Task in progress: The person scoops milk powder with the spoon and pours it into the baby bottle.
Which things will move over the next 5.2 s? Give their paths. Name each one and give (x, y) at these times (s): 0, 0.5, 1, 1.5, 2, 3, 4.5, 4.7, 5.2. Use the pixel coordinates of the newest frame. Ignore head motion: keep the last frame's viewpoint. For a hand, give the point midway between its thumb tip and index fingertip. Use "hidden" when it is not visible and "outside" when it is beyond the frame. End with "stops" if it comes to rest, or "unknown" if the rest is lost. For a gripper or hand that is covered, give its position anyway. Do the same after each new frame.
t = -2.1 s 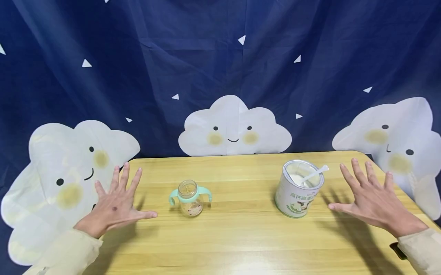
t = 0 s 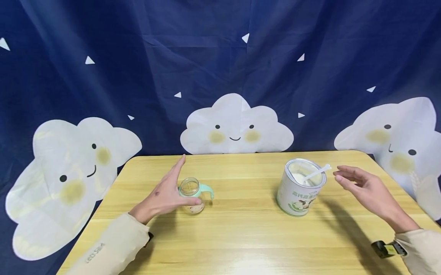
white plastic measuring spoon: (316, 173) (316, 173) (316, 173) (315, 173) (314, 174) (314, 173) (304, 173) (306, 172) (315, 172)
left hand: (191, 177) (208, 175) (230, 177) (247, 182) (256, 183) (281, 184) (297, 182) stops
right hand: (338, 172) (338, 171) (336, 166) (333, 166) (331, 166) (329, 165) (310, 167) (316, 165) (335, 166)

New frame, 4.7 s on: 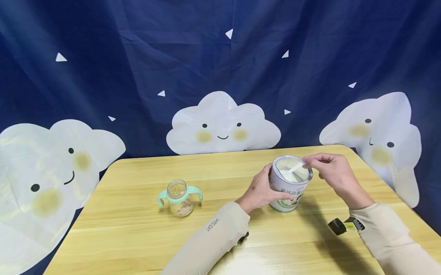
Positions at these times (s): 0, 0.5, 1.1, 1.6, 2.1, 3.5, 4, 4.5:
white plastic measuring spoon: (294, 169) (303, 168) (301, 168) (302, 168) (301, 163) (281, 156) (270, 157) (256, 155)
left hand: (285, 179) (285, 179) (284, 180) (285, 180) (277, 176) (240, 170) (226, 172) (213, 171)
right hand: (303, 161) (321, 162) (320, 162) (320, 161) (321, 156) (300, 147) (287, 149) (272, 147)

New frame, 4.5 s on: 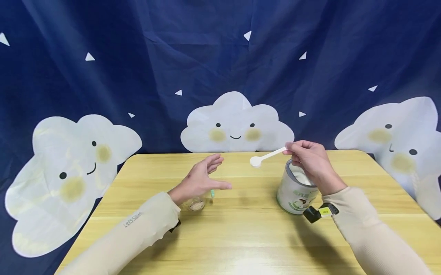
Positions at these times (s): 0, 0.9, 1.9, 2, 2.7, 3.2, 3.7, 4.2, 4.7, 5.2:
white plastic measuring spoon: (269, 155) (247, 155) (223, 159) (221, 159) (208, 165) (202, 171) (202, 176) stops
left hand: (225, 169) (201, 170) (195, 185) (195, 186) stops
right hand: (286, 148) (263, 146) (239, 150) (236, 151) (223, 158) (217, 161) (214, 166) (211, 169) (213, 171) (217, 171)

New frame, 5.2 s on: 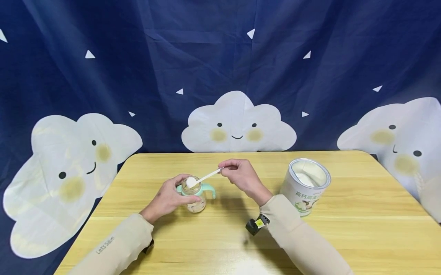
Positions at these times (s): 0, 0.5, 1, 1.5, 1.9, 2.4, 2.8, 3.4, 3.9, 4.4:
white plastic measuring spoon: (204, 178) (207, 171) (226, 163) (245, 158) (260, 156) (277, 154) (290, 156) (300, 159) (310, 162) (319, 163)
left hand: (196, 190) (195, 184) (204, 176) (218, 171) (231, 169) (246, 172) (255, 173) (265, 173) (274, 175) (283, 175)
right hand: (219, 171) (224, 166) (244, 158) (265, 155) (280, 154) (299, 152) (312, 153) (322, 156) (332, 157) (342, 157)

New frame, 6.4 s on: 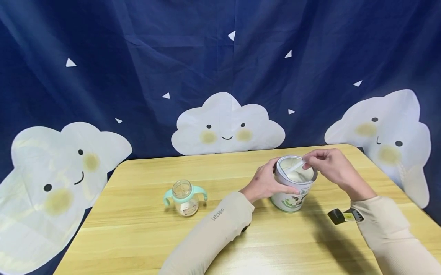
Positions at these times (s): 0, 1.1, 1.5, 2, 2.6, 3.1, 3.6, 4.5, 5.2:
white plastic measuring spoon: (295, 167) (305, 167) (306, 161) (305, 157) (294, 155) (282, 155) (270, 156) (248, 159) (233, 160)
left hand: (291, 175) (291, 175) (284, 173) (273, 172) (259, 172) (248, 170) (236, 169) (218, 171) (205, 171)
right hand: (304, 160) (323, 161) (325, 156) (325, 151) (313, 149) (301, 149) (287, 150) (266, 153) (250, 154)

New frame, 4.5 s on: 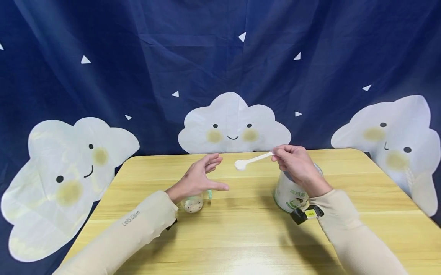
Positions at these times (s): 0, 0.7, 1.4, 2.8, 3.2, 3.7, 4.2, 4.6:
white plastic measuring spoon: (254, 159) (239, 160) (223, 161) (199, 172) (198, 175) (199, 175) (201, 173) (211, 168)
left hand: (223, 170) (210, 170) (195, 172) (191, 185) (191, 185) (191, 185) (190, 180) (195, 174)
right hand: (272, 153) (256, 154) (239, 154) (213, 164) (210, 170) (212, 172) (215, 167) (227, 162)

